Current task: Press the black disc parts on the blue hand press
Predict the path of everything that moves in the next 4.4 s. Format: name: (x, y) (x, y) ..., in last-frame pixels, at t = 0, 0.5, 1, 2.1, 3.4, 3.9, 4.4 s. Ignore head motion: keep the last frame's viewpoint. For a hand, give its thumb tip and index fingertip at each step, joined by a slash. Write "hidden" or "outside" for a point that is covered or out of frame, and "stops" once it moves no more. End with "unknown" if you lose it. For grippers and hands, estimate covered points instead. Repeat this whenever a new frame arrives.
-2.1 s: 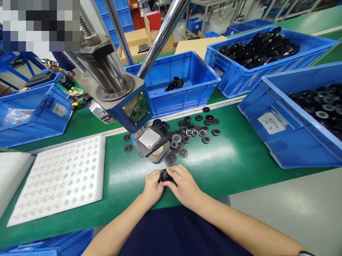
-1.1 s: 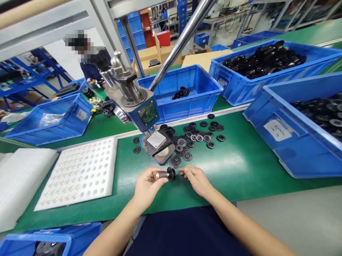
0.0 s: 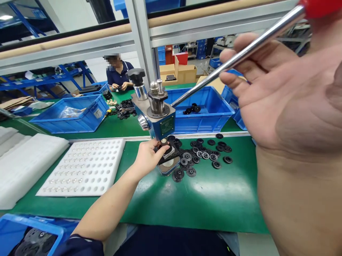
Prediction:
chrome press lever with red knob: (246, 53) (243, 128) (230, 134) (208, 140) hidden hidden (231, 74)
black disc and metal cylinder assembly: (164, 145) (164, 146) (164, 147) (163, 147) (165, 148) (165, 144) (159, 175)
left hand: (166, 145)/(167, 145) (167, 146)/(169, 146) (167, 146)/(168, 147) (167, 147)/(167, 146) (169, 147)/(166, 146) (173, 146)/(165, 147) (154, 172)/(157, 172)

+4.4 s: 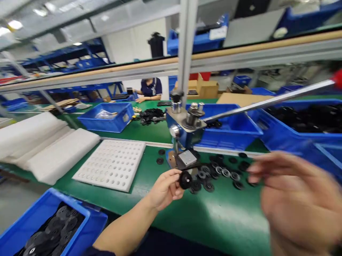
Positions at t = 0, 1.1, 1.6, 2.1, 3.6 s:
chrome press lever with red knob: (267, 102) (267, 102) (267, 102) (272, 90) (282, 101)
black disc and metal cylinder assembly: (185, 180) (193, 209) (191, 201) (188, 154) (188, 179)
left hand: (182, 175)/(182, 177) (190, 201)/(190, 213) (188, 193)/(189, 199) (192, 155)/(187, 158) (183, 176)/(186, 174)
right hand: (254, 176)/(249, 165) (200, 210)/(196, 203) (217, 201)/(209, 194) outside/(312, 61) (255, 178)/(249, 168)

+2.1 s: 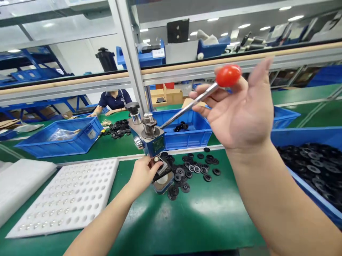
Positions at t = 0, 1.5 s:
chrome press lever with red knob: (198, 100) (206, 107)
black disc and metal cylinder assembly: (156, 162) (157, 188)
left hand: (160, 161)/(156, 166) (151, 187)/(155, 183)
right hand: (263, 67)/(211, 79) (202, 172)/(198, 164)

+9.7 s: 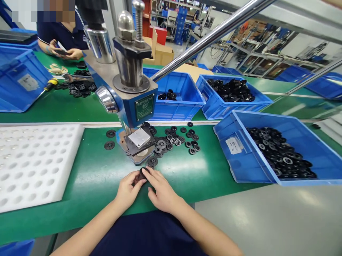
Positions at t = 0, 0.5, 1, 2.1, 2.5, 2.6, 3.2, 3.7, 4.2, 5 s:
metal cylinder with white tip: (138, 177) (138, 177) (140, 177) (138, 177) (138, 178) (138, 179) (135, 181) (135, 181) (135, 181) (128, 172)
flat black plastic disc: (143, 174) (143, 173) (144, 173) (143, 174) (141, 177) (141, 176) (138, 179) (138, 179) (138, 179) (136, 171)
small black ringed disc: hidden hidden (170, 148) (165, 170) (144, 177) (144, 176) (141, 180) (141, 180) (140, 179) (142, 170)
left hand: (143, 178)/(143, 175) (143, 177)/(144, 174) (144, 177)/(144, 174) (141, 176)/(144, 174) (142, 179)/(144, 174) (142, 180)/(143, 175) (139, 182)/(143, 177) (138, 182)/(141, 180) (141, 181)/(140, 180) (134, 174)/(129, 168)
right hand: (151, 188)/(142, 169) (155, 187)/(144, 170) (167, 159)/(165, 148) (162, 172)/(164, 166) (143, 181)/(143, 170) (140, 181)/(141, 171) (137, 185)/(136, 173) (137, 183)/(137, 172) (137, 182)/(136, 172) (165, 167)/(161, 166)

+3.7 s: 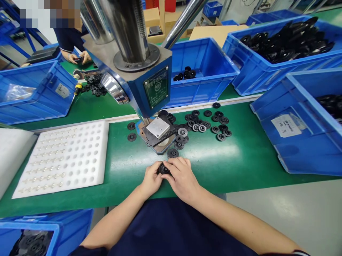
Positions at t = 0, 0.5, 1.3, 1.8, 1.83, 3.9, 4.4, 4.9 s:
chrome press lever with red knob: (184, 21) (184, 21) (184, 21) (184, 21) (184, 21) (286, 72) (268, 82) (241, 98)
metal cylinder with white tip: (160, 170) (160, 170) (151, 164) (151, 120) (151, 119) (156, 122) (156, 124) (154, 125)
flat black plastic disc: (162, 169) (162, 169) (160, 163) (156, 124) (157, 123) (155, 127) (154, 129) (153, 130)
small black ringed disc: (165, 169) (164, 169) (166, 161) (158, 127) (159, 126) hidden hidden hidden
left hand: (163, 171)/(165, 169) (166, 170)/(165, 169) (157, 165)/(152, 160) (157, 121)/(150, 114) (158, 121)/(152, 113) (160, 123)/(162, 124) stops
right hand: (162, 172)/(161, 162) (162, 172)/(160, 162) (190, 157)/(184, 155) (189, 160)/(184, 159) (189, 159)/(184, 159) unknown

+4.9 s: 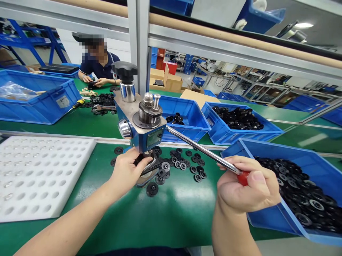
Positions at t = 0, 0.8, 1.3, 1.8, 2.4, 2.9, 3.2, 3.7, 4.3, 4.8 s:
chrome press lever with red knob: (206, 152) (195, 153) (191, 154) (189, 155) (188, 153) (186, 102) stops
metal cylinder with white tip: (143, 156) (143, 155) (144, 155) (145, 155) (144, 154) (125, 168) (133, 211) (139, 214) (139, 218) (139, 218)
flat black plastic disc: (141, 160) (141, 159) (141, 159) (142, 158) (142, 158) (128, 171) (136, 210) (142, 212) (143, 218) (141, 217)
small black ringed disc: hidden hidden hidden hidden hidden hidden (137, 210) (143, 212) (145, 218) (143, 218)
left hand: (149, 155)/(150, 154) (148, 156)/(148, 153) (150, 155)/(146, 155) (150, 156)/(148, 154) (150, 156)/(147, 154) (134, 169)/(131, 166) (134, 203)/(136, 208) (140, 202)/(138, 225) (142, 202)/(139, 227) (140, 202)/(136, 228)
right hand: (249, 172)/(237, 171) (229, 174)/(219, 172) (221, 172)/(213, 169) (213, 173)/(206, 171) (212, 173)/(204, 172) unknown

